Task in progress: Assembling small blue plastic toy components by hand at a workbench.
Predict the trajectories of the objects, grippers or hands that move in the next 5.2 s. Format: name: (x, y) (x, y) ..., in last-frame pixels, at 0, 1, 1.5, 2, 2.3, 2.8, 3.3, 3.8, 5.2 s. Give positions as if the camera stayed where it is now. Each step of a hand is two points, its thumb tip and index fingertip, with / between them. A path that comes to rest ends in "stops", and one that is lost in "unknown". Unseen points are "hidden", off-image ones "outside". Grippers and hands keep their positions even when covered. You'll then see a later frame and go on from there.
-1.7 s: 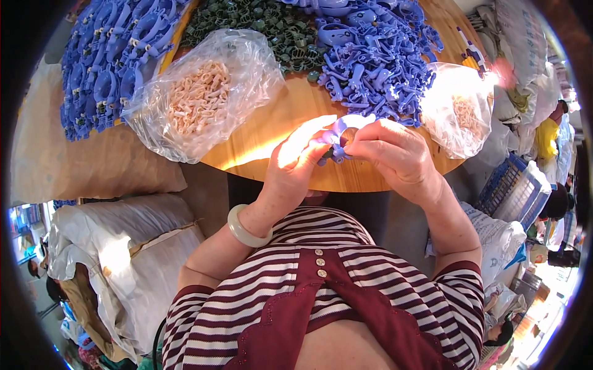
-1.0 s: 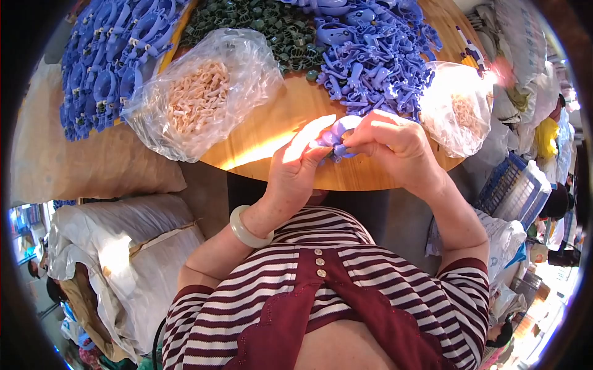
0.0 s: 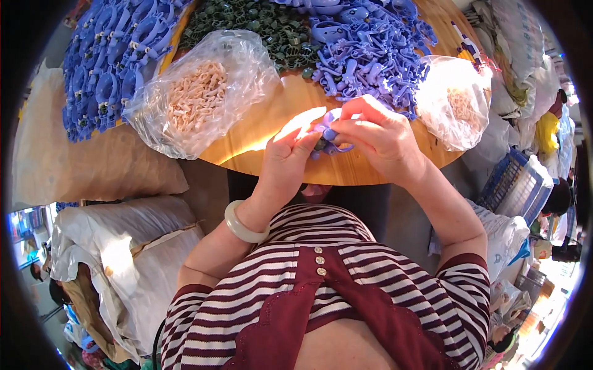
blue ring-shaped toy assembly: (330, 132) (318, 112) (324, 112) (332, 117) stops
small blue plastic limb piece: hidden (383, 133) (369, 139) (340, 147) (339, 145) (337, 139) (335, 137) (337, 134) (328, 121)
left hand: (317, 134)/(323, 118) (289, 120)/(296, 97) (293, 122)/(295, 98) (306, 134)/(300, 99) (308, 137)/(304, 101) (309, 129)/(306, 100) (304, 132)/(303, 99) (303, 133)/(303, 100) (312, 126)/(313, 104)
right hand: (349, 134)/(338, 126) (384, 140)/(389, 127) (376, 143)/(377, 134) (349, 150)/(348, 139) (348, 146)/(346, 134) (347, 136)/(348, 125) (337, 148)/(347, 126) (332, 146)/(351, 123) (337, 136)/(348, 111)

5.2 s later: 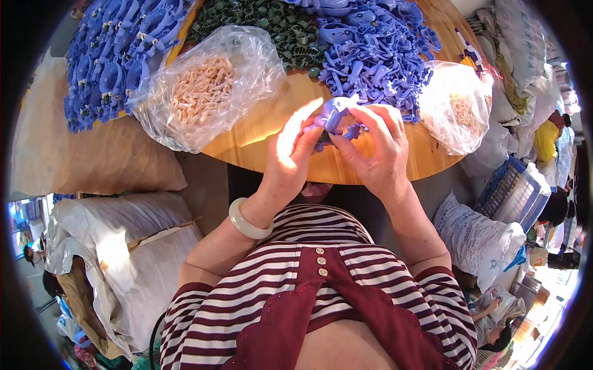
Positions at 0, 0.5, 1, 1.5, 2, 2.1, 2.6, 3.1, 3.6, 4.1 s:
blue ring-shaped toy assembly: (337, 118) (341, 123) (350, 115) (355, 107) (359, 106) (359, 106) (355, 98) (354, 102) stops
small blue plastic limb piece: (334, 120) (339, 138) (341, 128) hidden hidden hidden hidden hidden hidden hidden
left hand: (318, 124)/(319, 103) (310, 122)/(319, 99) (312, 110)/(319, 88) (335, 129)/(335, 85) (336, 125)/(339, 96) (336, 125)/(338, 97) (319, 99)/(322, 92) (318, 106)/(324, 102) (317, 112)/(321, 100) (322, 111)/(325, 98)
right hand: (342, 136)/(354, 111) (374, 115)/(373, 98) (381, 112)/(374, 100) (393, 108)/(381, 101) (390, 109)/(381, 95) (389, 110)/(381, 95) (387, 107)/(375, 114) (382, 108)/(362, 108) (372, 114)/(361, 107) (371, 117)/(366, 112)

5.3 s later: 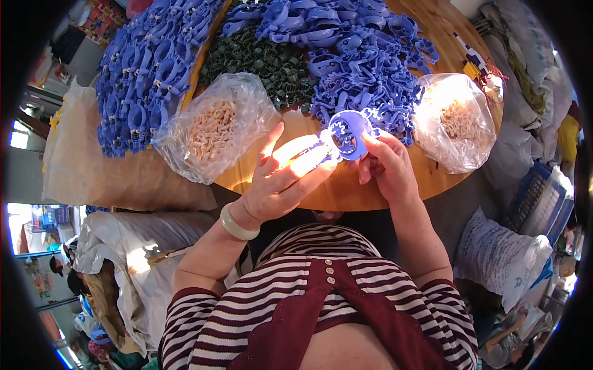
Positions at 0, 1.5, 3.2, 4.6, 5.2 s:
blue ring-shaped toy assembly: (347, 135) (345, 137) (342, 139) (123, 66) (121, 8)
left hand: (314, 173)/(330, 165) (304, 165)/(327, 158) (308, 165)/(324, 154) (108, 85)/(109, 78) (111, 17)/(107, 14)
right hand: (370, 138)/(358, 151) (368, 136)/(360, 161) (366, 139)/(361, 164) (361, 153)/(363, 162) (350, 171)/(353, 177)

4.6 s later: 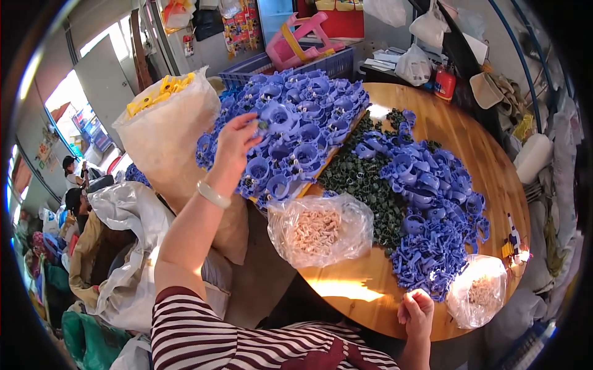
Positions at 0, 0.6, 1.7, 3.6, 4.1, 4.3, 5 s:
blue ring-shaped toy assembly: (276, 118) (290, 56) hidden hidden hidden hidden hidden
blue ring-shaped toy shell with ears: hidden hidden hidden (413, 225) (411, 240) (411, 245) (407, 270)
left hand: (256, 123)/(257, 116) (279, 55)/(277, 49) (265, 82)/(267, 73) (264, 238)/(268, 232) (357, 289)/(361, 279) (365, 282)/(368, 277) (386, 270)/(396, 268)
right hand: (408, 296)/(406, 302) (395, 305)/(396, 310) (394, 305)/(392, 307) (434, 279)/(434, 276) (391, 222)/(393, 216) (395, 216)/(397, 209) (410, 276)/(414, 261)

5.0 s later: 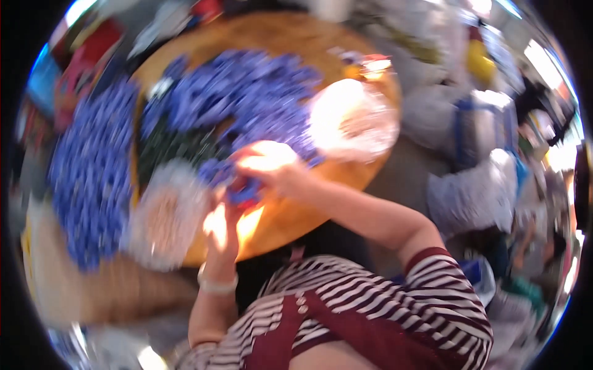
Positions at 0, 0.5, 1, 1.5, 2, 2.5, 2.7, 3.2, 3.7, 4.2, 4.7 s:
blue ring-shaped toy shell with ears: (232, 180) (236, 204) (244, 238) (210, 239) (212, 220) (224, 206) (230, 206) (236, 205) (239, 208) (241, 209) (235, 209)
small dark green plastic part: hidden hidden hidden hidden (234, 191) (245, 220) (246, 219) (244, 225) stops
left hand: (220, 200)/(230, 187) (217, 207)/(227, 196) (219, 221)/(252, 212) (185, 237)/(215, 225) (188, 222)/(212, 203) (202, 212)/(223, 191) (207, 213)/(226, 193) (210, 213)/(233, 195) (217, 215)/(238, 199) (220, 216)/(240, 201) (214, 215)/(234, 198)
right hand: (243, 181)/(230, 168) (249, 188)/(243, 187) (235, 219)/(227, 215) (227, 182)/(223, 179) (240, 194)/(229, 187) (255, 223)/(252, 216) (260, 224)/(252, 220) (263, 229)/(252, 227) (269, 230)/(256, 231) (273, 231)/(258, 231) (266, 231)/(251, 227)

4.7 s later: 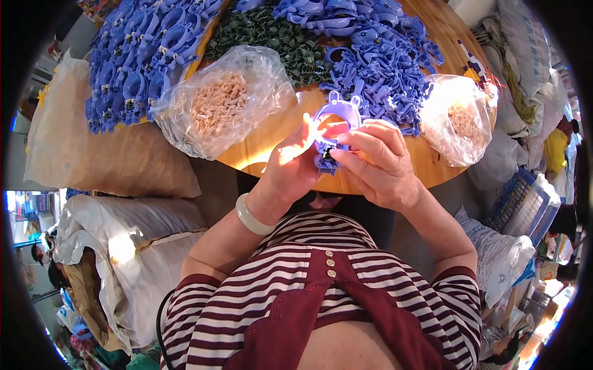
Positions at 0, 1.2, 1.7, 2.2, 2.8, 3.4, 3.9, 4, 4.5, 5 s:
blue ring-shaped toy shell with ears: (334, 129) (318, 140) (294, 167) (291, 163) (297, 127) (305, 123) (305, 127) (306, 126) (305, 125) (311, 130)
small dark green plastic part: (328, 155) (317, 162) (290, 190) (288, 186) (305, 149) hidden hidden hidden hidden hidden
small beige plastic pin: hidden hidden hidden (245, 85) (315, 121) (309, 141) (311, 142) (310, 143) (304, 141) (309, 148)
left hand: (301, 121)/(334, 118) (291, 120)/(326, 121) (261, 153)/(311, 137) (259, 146)/(310, 147) (271, 126)/(294, 103) (299, 147)/(295, 89) (307, 165)/(292, 88) (306, 165)/(291, 88) (301, 157)/(290, 91) (305, 159)/(295, 91)
right hand: (347, 172)/(339, 159) (348, 106)/(346, 101) (244, 94)/(236, 90) (253, 89)/(242, 82) (329, 116)/(327, 112) (318, 145)/(324, 144) (319, 145)/(326, 144) (319, 145)/(325, 145) (315, 146)/(315, 145) (318, 154)/(321, 151)

